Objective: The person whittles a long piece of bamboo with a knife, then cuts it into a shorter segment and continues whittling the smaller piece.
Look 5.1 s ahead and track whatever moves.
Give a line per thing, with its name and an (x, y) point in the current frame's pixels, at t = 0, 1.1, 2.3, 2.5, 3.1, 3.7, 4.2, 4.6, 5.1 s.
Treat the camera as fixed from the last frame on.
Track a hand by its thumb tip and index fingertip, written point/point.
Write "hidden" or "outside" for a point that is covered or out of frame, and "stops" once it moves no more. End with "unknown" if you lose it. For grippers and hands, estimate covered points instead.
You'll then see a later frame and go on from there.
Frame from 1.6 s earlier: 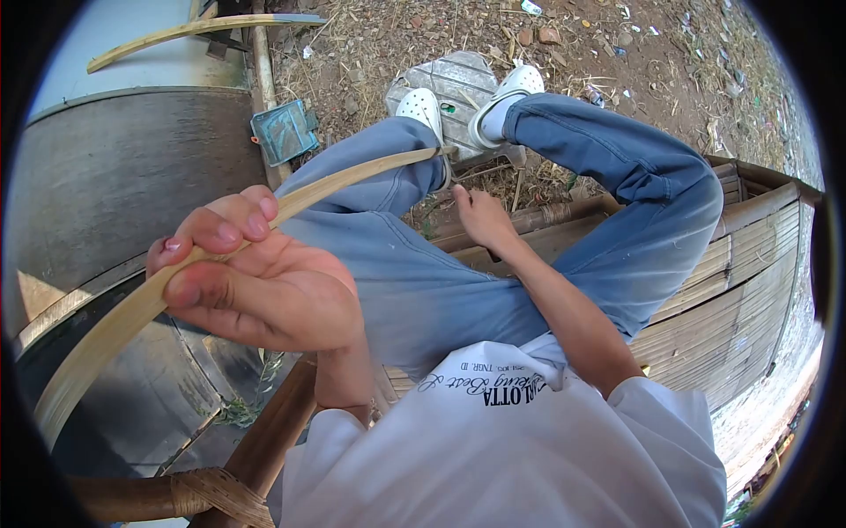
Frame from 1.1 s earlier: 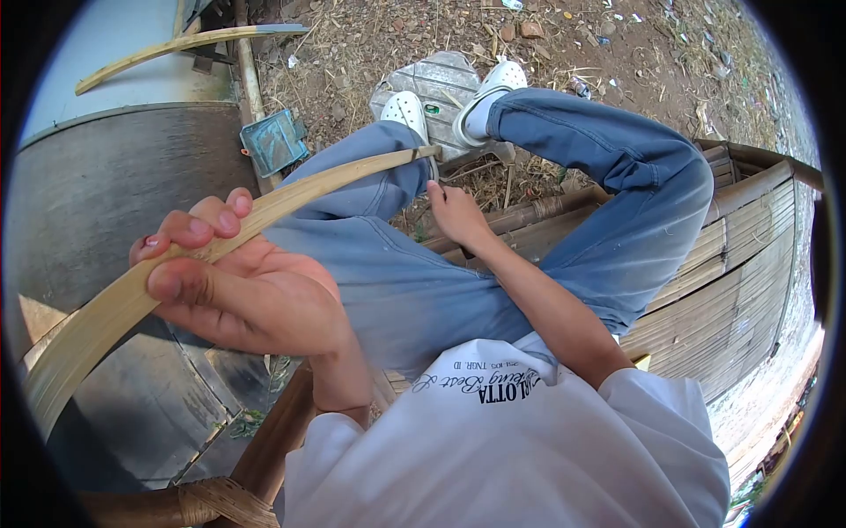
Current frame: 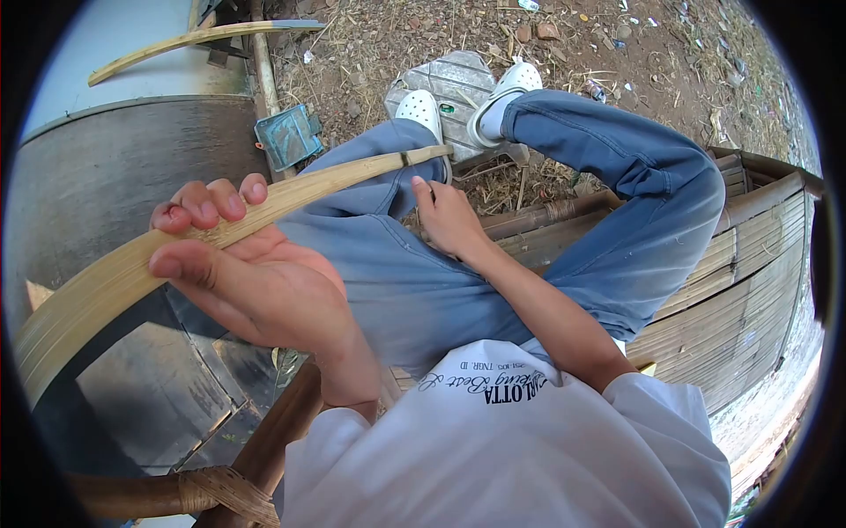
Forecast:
long pale bamboo strip: (275, 202) (294, 206) (323, 189) (308, 188) (295, 199) (293, 241) (325, 259) (458, 395) (468, 295)
large knife with black handle: (407, 166) (367, 196) (389, 143) (448, 161) (464, 139) (631, 148) (770, 262) (782, 287) (690, 173)
left hand: (143, 272)/(184, 207) (144, 341)/(206, 244) (145, 292)/(207, 198) (141, 275)/(197, 201) (113, 289)/(161, 218) (93, 438)/(101, 391) (131, 493)/(127, 464) outside (305, 355)/(379, 357)
right hand: (414, 175)/(423, 199) (373, 205)/(398, 231) (416, 184)/(425, 212) (443, 170)/(448, 195) (473, 162)/(466, 189) (641, 177)/(617, 205) (765, 284)/(728, 277) (769, 313)/(734, 307) (643, 181)/(647, 193)

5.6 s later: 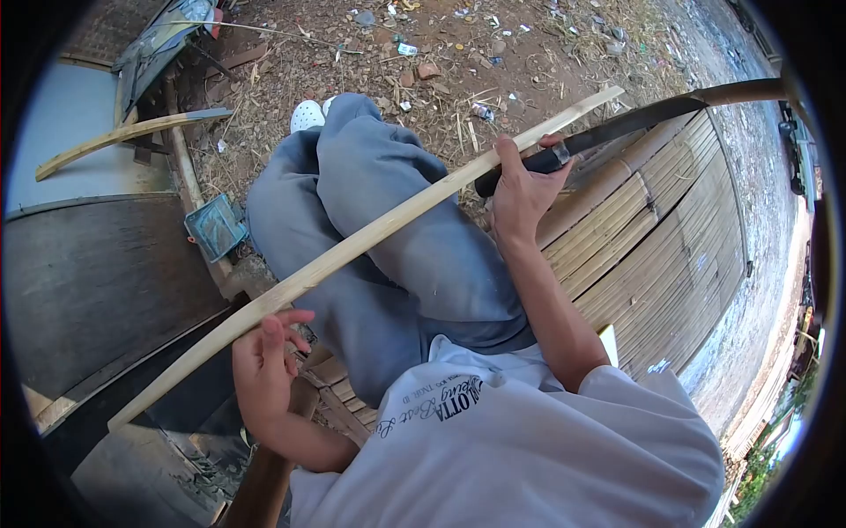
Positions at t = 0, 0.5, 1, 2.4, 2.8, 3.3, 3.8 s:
long pale bamboo strip: (364, 239) (385, 206) (388, 157) (413, 123) (414, 119) (425, 117) (425, 119)
large knife with black handle: (598, 135) (625, 106) (415, 102) (515, 31) (582, 2) (571, 44) (469, 89)
left hand: (268, 312)/(287, 318) (296, 301)/(265, 296) (279, 276)/(255, 279) (386, 162)/(374, 143) (384, 165)/(370, 142) (398, 170)/(378, 139) (399, 168)/(381, 138)
right hand: (500, 131)/(538, 133) (513, 94)/(559, 101) (456, 162)/(475, 166) (526, 102)/(538, 112) (578, 61)/(582, 73) (551, 83)/(554, 95) (475, 125)/(489, 132)

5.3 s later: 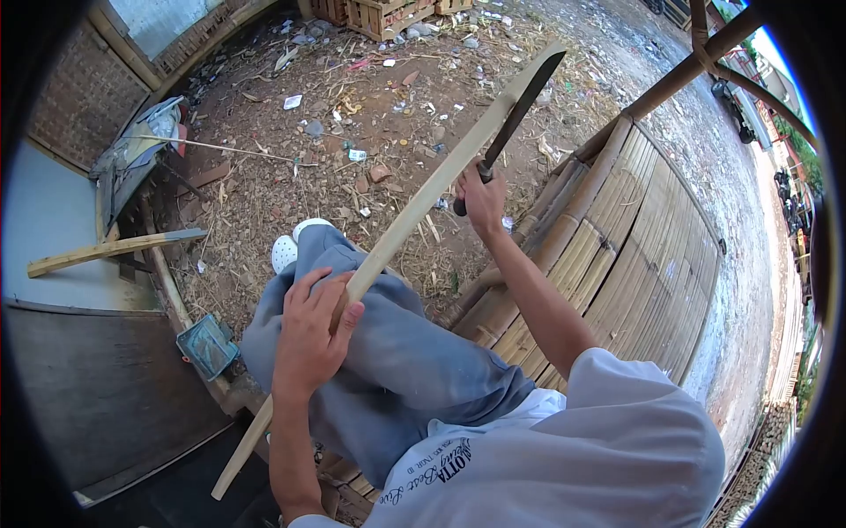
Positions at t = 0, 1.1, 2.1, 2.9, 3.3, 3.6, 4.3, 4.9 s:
long pale bamboo strip: (381, 253) (378, 251) (375, 257) (373, 278) (369, 284) (367, 287) (388, 277) (389, 270)
large knife with black handle: (509, 128) (442, 188) (383, 235) (403, 183) (467, 125) (487, 109) (515, 140) (453, 160)
left hand: (361, 299)/(349, 277) (362, 294)/(350, 270) (362, 295)/(351, 276) (366, 302)/(355, 285) (364, 303)/(354, 284) (360, 307)/(352, 289) (386, 279)/(373, 260) (400, 270)/(378, 282)
right hand: (454, 166)/(460, 182) (441, 177)/(452, 195) (442, 229)/(455, 227) (464, 236)/(474, 237) (488, 183)/(499, 196) (505, 166)/(514, 176) (468, 159)/(463, 166) (471, 220)/(482, 224)

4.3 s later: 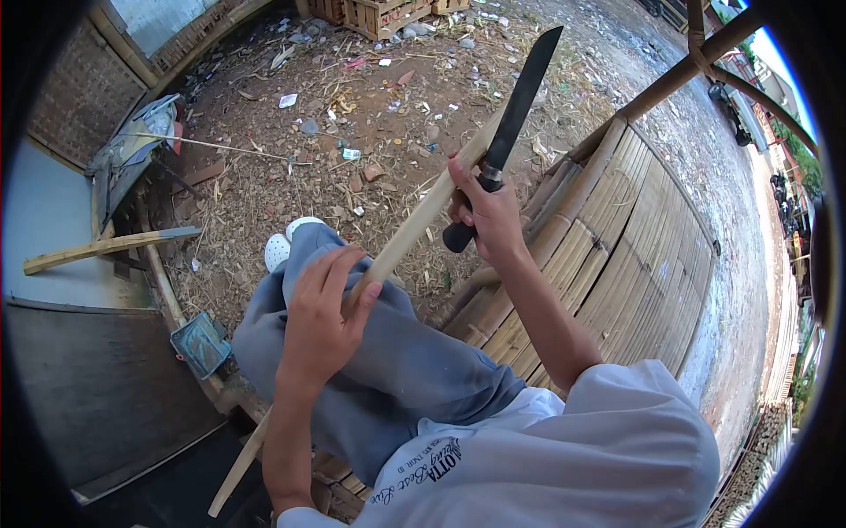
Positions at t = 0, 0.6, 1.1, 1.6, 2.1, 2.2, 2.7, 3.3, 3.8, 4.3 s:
long pale bamboo strip: (375, 275) (377, 268) (380, 263) (382, 264) (385, 265) (386, 266) (386, 263) stops
large knife with black handle: (504, 139) (443, 160) (459, 132) (430, 148) (412, 187) (446, 138) (451, 134) (530, 115) (440, 166) (474, 147)
left hand: (374, 277)/(361, 258) (388, 268)/(366, 280) (390, 268)/(368, 278) (392, 267)/(372, 277) (396, 266)/(377, 274) (393, 267)/(374, 276) (396, 262)/(370, 282) (390, 255)/(370, 278) stops
right hand: (456, 158)/(451, 165) (460, 218)/(472, 223) (470, 194)/(482, 202) (483, 198)/(496, 205) (484, 214)/(499, 218) (500, 174)/(514, 183) (474, 164)/(482, 169) (522, 130)/(525, 159) (460, 192)/(474, 214) (481, 168)/(488, 193)

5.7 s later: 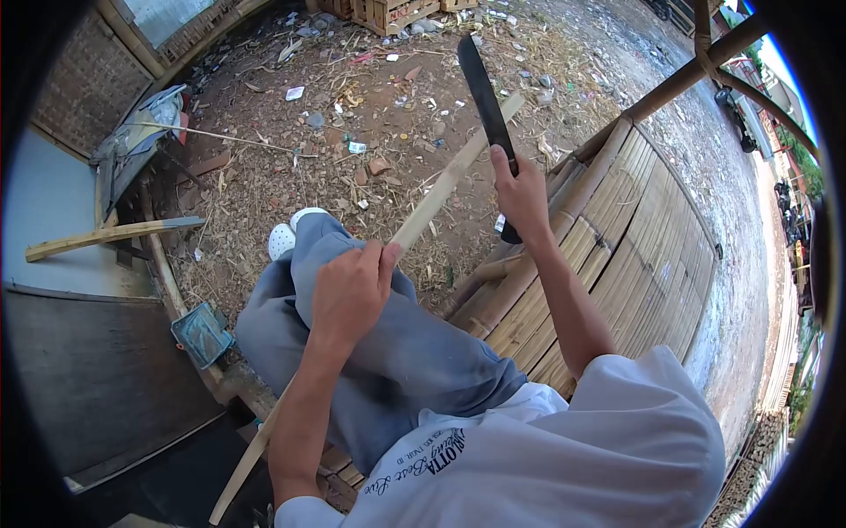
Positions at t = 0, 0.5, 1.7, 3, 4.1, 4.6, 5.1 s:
large knife with black handle: (494, 125) (457, 155) (527, 109) (452, 162) (482, 151) (484, 152) (518, 112)
right hand: (486, 156)/(490, 185) (475, 183)/(491, 205) (526, 118)/(526, 148) (460, 190)/(473, 219) (506, 171)/(508, 191) (505, 176)/(507, 203) (506, 136)/(508, 168)

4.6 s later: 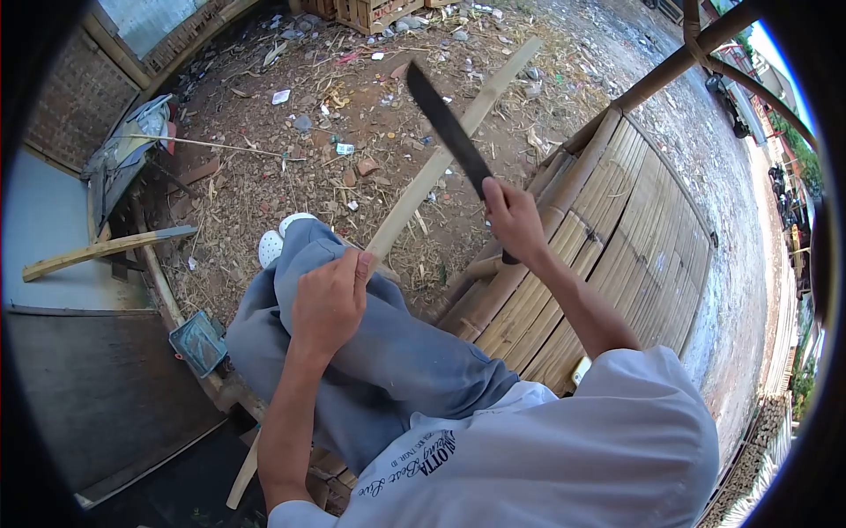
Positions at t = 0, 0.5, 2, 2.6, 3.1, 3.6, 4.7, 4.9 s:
large knife with black handle: (464, 153) (497, 110) (495, 130) (450, 133) (414, 165) (419, 164) (474, 99) (380, 232)
left hand: (369, 251)/(358, 269) (380, 269)/(364, 270) stops
right hand: (486, 177)/(490, 204) (486, 136)/(490, 168) (501, 146)/(503, 173) (462, 202)/(471, 178) (445, 198)/(474, 202) (456, 188)/(482, 203) (478, 140)/(498, 158) (427, 248)/(449, 241)

